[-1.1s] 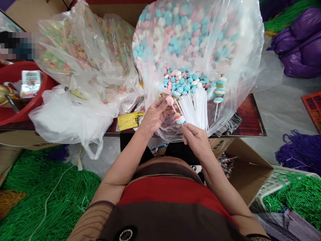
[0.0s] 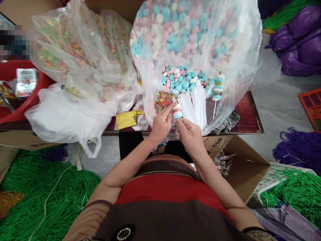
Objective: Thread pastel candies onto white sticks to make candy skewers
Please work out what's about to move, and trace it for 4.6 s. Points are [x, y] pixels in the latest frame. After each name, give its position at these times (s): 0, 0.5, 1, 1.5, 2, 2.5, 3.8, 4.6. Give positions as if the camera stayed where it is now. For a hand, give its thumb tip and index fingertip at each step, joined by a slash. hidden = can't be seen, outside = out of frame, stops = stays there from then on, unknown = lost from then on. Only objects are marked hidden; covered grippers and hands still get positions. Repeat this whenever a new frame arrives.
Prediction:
white stick with stacked candies: [178, 116] [193, 115] [192, 116] [193, 116] [185, 120] [180, 122] stops
pink and white candy: [177, 108] [193, 105] [192, 106] [193, 107] [184, 111] [176, 115] [177, 114] [176, 111]
green gummy ring: hidden hidden hidden hidden [164, 108] [167, 103] [170, 101] [173, 106]
left hand: [173, 109]/[177, 103] [160, 104]/[163, 102] [158, 108]/[159, 109] [162, 111]/[164, 113] [164, 109]/[164, 108] [169, 104]/[165, 103] [171, 99]/[167, 100] [173, 98]/[174, 102]
right hand: [175, 119]/[172, 125] [189, 118]/[186, 123] [190, 119]/[186, 124] [191, 119]/[186, 124] [185, 122]/[181, 128] [180, 126]/[179, 134] [181, 125]/[177, 131] [181, 123]/[182, 129]

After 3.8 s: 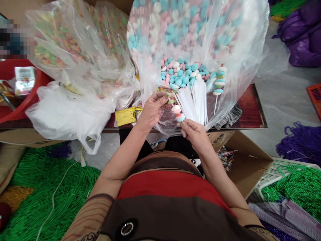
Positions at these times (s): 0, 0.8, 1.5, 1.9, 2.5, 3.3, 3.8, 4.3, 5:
white stick with stacked candies: [181, 118] [180, 116] [181, 118] [195, 111] [189, 105] [201, 106] [196, 107] [196, 107] [189, 90]
pink and white candy: [176, 109] [176, 107] [182, 113] [198, 103] [189, 97] [205, 98] [201, 99] [200, 99] [190, 78]
green gummy ring: [169, 96] [172, 101] [181, 108] [200, 98] [188, 92] [208, 93] [203, 93] [202, 94] [189, 71]
blue round candy: hidden hidden hidden hidden hidden hidden hidden [180, 84] [179, 97]
left hand: [170, 94]/[166, 95] [172, 93]/[173, 97] [184, 101]/[179, 104] [173, 85]/[177, 83] [158, 95]/[159, 95] [170, 83]/[170, 86] [172, 84]/[172, 86] [179, 84]/[178, 86] [180, 99]/[178, 98]
right hand: [180, 120]/[177, 127] [180, 118]/[181, 124] [180, 118]/[178, 126] [193, 112]/[188, 117] [187, 107]/[184, 112] [198, 108]/[191, 112] [194, 109]/[188, 113] [193, 109]/[188, 114] [184, 91]/[185, 101]

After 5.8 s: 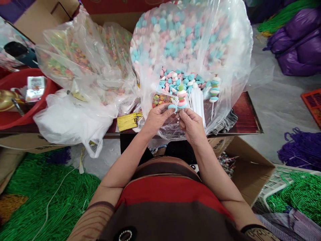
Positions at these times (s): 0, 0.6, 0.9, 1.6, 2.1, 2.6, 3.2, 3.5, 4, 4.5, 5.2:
white stick with stacked candies: [182, 104] [176, 123] [177, 124] [177, 120] [178, 121] [202, 109] [229, 95] stops
white skewer stick: hidden hidden hidden hidden hidden hidden hidden [191, 103] [207, 101] [209, 100] [190, 87]
pink and white candy: [182, 94] [173, 116] [174, 117] [175, 113] [176, 115] [201, 103] [230, 90] stops
green gummy ring: [181, 88] [170, 111] [171, 113] [174, 109] [175, 111] [201, 99] [231, 85] stops
blue round candy: [173, 108] [167, 103] [166, 103] [173, 106] [174, 106] [202, 94] [231, 81] stops
left hand: [178, 108]/[175, 106] [167, 98]/[168, 98] [168, 103]/[168, 98] [172, 105]/[173, 101] [173, 102]/[175, 101] [160, 100]/[162, 97] [153, 100]/[155, 97] [162, 97]/[165, 95] [173, 87]/[176, 88] [180, 89]/[182, 89] [173, 85]/[171, 89]
right hand: [179, 108]/[177, 114] [176, 128]/[172, 135] [177, 130]/[172, 134] [179, 125]/[178, 133] [180, 124]/[180, 133] unknown

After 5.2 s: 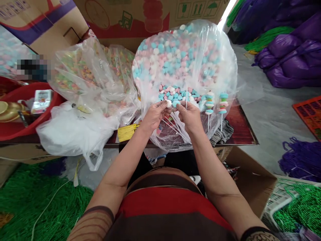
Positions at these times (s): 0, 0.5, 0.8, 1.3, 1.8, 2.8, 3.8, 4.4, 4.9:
white skewer stick: [187, 102] [181, 112] [179, 115] [174, 136] [191, 120] [177, 133] [176, 136] [180, 132] [190, 131]
blue and white candy: [172, 103] [169, 114] [167, 117] [162, 115] [159, 116] [158, 115] [171, 125] [179, 129] [190, 128]
left hand: [172, 100]/[169, 103] [170, 114]/[171, 114] [169, 116]/[169, 116] [163, 110]/[162, 113] [154, 109]/[162, 115] [161, 113]/[160, 111] [171, 129]/[174, 122] [173, 129]/[179, 124] [160, 114]/[162, 115]
right hand: [174, 103]/[176, 103] [166, 115]/[172, 115] [170, 117]/[169, 118] [171, 126]/[164, 131] [194, 116]/[196, 114] [177, 138]/[170, 132] [171, 135]/[171, 140] [177, 131]/[178, 139] [188, 131]/[185, 136]

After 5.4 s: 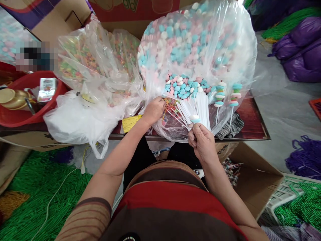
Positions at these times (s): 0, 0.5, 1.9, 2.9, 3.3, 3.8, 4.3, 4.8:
white skewer stick: [195, 123] [191, 124] [179, 128] [189, 123] [202, 121] [199, 122] [198, 122] [185, 128]
blue and white candy: [195, 119] [190, 120] [177, 125] [189, 121] [202, 117] [198, 118] [197, 119] [184, 125]
orange gummy ring: hidden hidden [168, 110] [188, 116] [201, 113] [198, 113] [197, 114] [182, 121]
left hand: [165, 104]/[165, 109] [162, 109]/[161, 113] [169, 111]/[168, 111] [162, 115]/[164, 117] [171, 120]/[172, 120] [175, 109]/[174, 110] [174, 106]/[175, 107] [178, 106]/[173, 108]
right hand: [193, 122]/[188, 128] [189, 124]/[185, 129] [178, 128]/[174, 134] [187, 123]/[183, 128] [200, 119]/[195, 125] [198, 119]/[193, 125] [195, 121]/[191, 127] [183, 127]/[179, 133]

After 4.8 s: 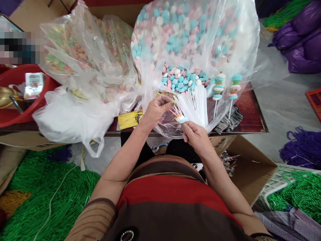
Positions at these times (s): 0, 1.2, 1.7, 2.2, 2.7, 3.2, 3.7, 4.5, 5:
white skewer stick: [183, 123] [204, 117] [190, 97] [187, 101] [190, 112] [183, 125] [186, 127] [183, 122] [195, 117]
blue and white candy: [182, 120] [204, 114] [189, 93] [187, 97] [189, 109] [182, 123] [185, 124] [182, 119] [194, 115]
orange gummy ring: [180, 116] [204, 110] [189, 89] [187, 92] [188, 104] [179, 119] [183, 120] [180, 116] [194, 110]
yellow-green gummy ring: [173, 101] [204, 107] [188, 86] [186, 89] [188, 101] [178, 117] [181, 118] [178, 114] [194, 108]
blue round candy: hidden hidden [180, 103] [176, 104] [170, 104] [171, 103] [173, 108] [178, 110] [193, 104]
left hand: [175, 100]/[170, 102] [170, 85]/[174, 82] [184, 105]/[179, 102] [177, 105]/[171, 104] [174, 101]/[168, 100] [175, 101]/[170, 99] [179, 109]/[174, 107] [179, 103]/[182, 108] [171, 97]/[174, 97]
right hand: [181, 122]/[177, 128] [204, 115]/[195, 122] [182, 100]/[182, 101] [178, 105]/[181, 106] [187, 113]/[181, 118] [183, 129]/[177, 134] [186, 130]/[180, 135] [181, 123]/[182, 129] [193, 117]/[189, 124]

